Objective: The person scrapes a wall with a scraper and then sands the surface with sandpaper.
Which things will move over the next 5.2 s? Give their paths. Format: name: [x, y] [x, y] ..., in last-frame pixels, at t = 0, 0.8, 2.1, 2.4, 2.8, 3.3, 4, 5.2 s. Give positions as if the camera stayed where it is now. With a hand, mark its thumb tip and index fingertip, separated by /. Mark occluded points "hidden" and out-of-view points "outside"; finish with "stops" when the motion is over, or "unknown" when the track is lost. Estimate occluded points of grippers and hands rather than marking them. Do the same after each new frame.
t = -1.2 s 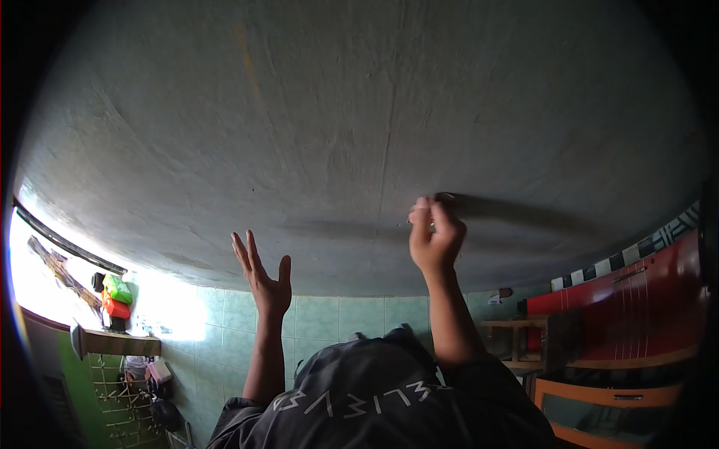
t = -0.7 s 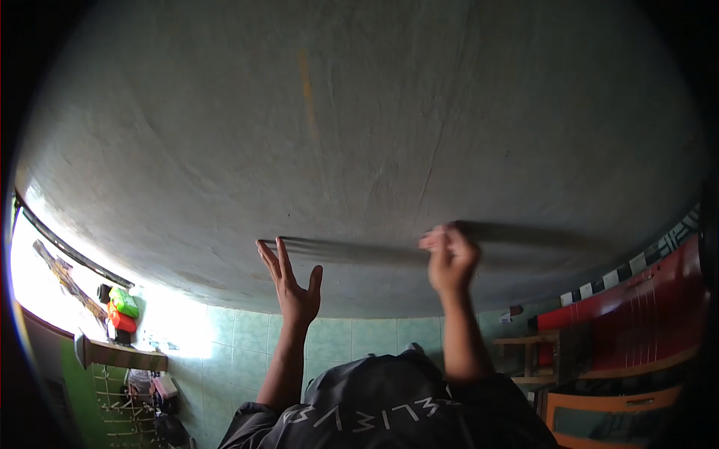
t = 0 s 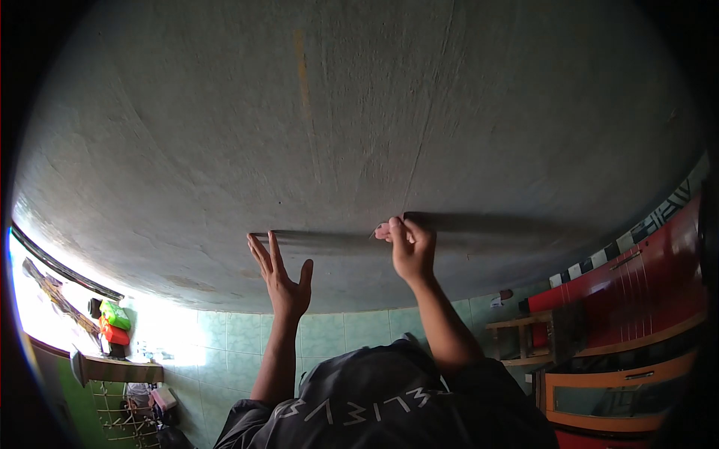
small piece of sandpaper: [384, 229] [372, 225] [397, 225] [359, 222] [330, 226] [300, 221] [400, 210] [586, 204]
right hand: [403, 217]/[391, 229] [404, 219]/[384, 224] [429, 214]/[409, 217] [385, 210]/[367, 212] [357, 214]/[343, 215] [322, 207]/[310, 212] [434, 206]/[418, 205] [584, 203]/[578, 206]

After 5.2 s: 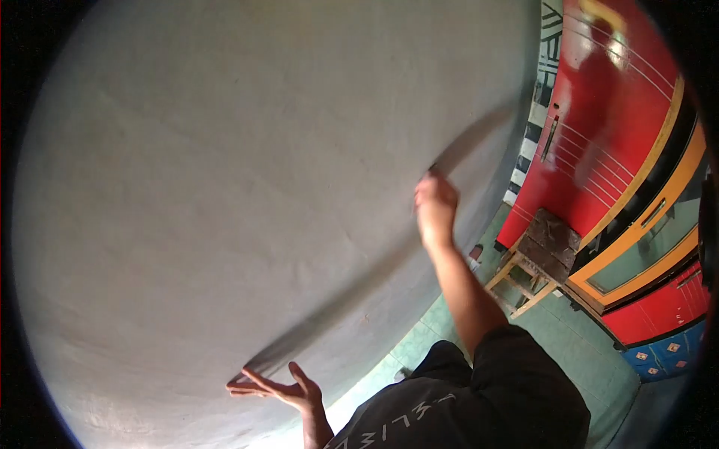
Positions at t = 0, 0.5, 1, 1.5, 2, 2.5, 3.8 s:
small piece of sandpaper: [428, 176] [463, 125] [505, 90] [514, 83] [502, 85] [469, 104] [360, 230]
left hand: [290, 362]/[241, 369] [341, 290]/[278, 324] [396, 221]/[357, 244] [427, 204]/[392, 206] [438, 202]/[408, 195] [397, 261]/[353, 269] [320, 349]/[267, 360]
right hand: [425, 179]/[420, 189] [459, 138]/[460, 141] [504, 92]/[502, 99] [513, 81]/[511, 87] [500, 86]/[500, 92] [467, 116]/[465, 116] [355, 250]/[362, 253]

